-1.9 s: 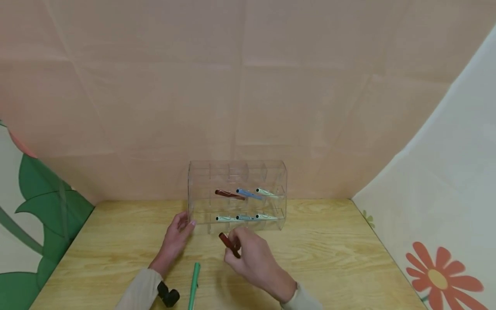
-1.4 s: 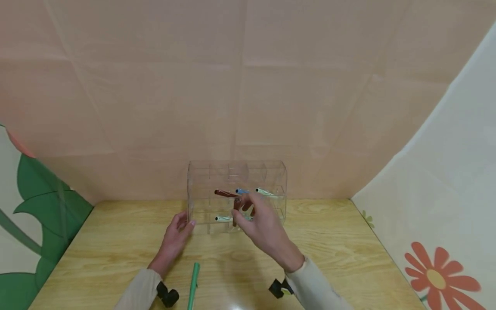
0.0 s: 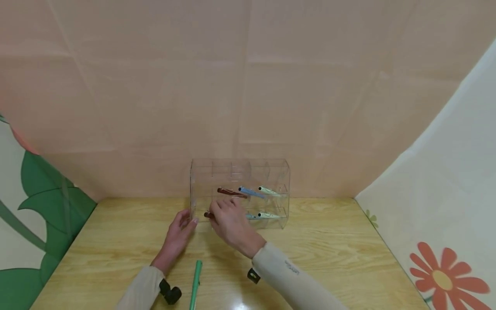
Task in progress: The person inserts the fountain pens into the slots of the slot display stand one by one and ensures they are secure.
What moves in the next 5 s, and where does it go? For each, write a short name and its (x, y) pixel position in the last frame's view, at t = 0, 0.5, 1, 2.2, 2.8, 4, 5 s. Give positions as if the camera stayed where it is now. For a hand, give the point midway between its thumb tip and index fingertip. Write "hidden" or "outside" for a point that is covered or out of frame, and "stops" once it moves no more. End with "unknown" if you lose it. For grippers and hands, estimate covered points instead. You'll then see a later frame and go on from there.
green fountain pen: (196, 285) (196, 285) (196, 285) (196, 285) (196, 285) (203, 288) (215, 254)
right hand: (219, 217) (219, 218) (209, 220) (214, 215) (205, 239) (200, 274) (212, 241)

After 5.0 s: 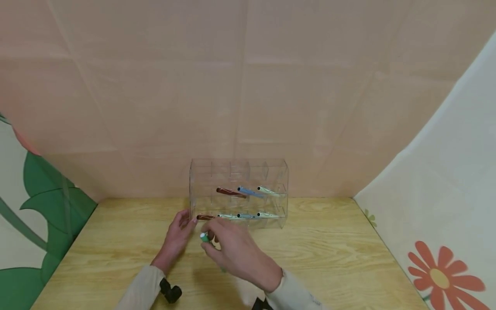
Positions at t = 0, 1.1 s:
green fountain pen: (214, 252) (219, 174)
right hand: (211, 240) (225, 161)

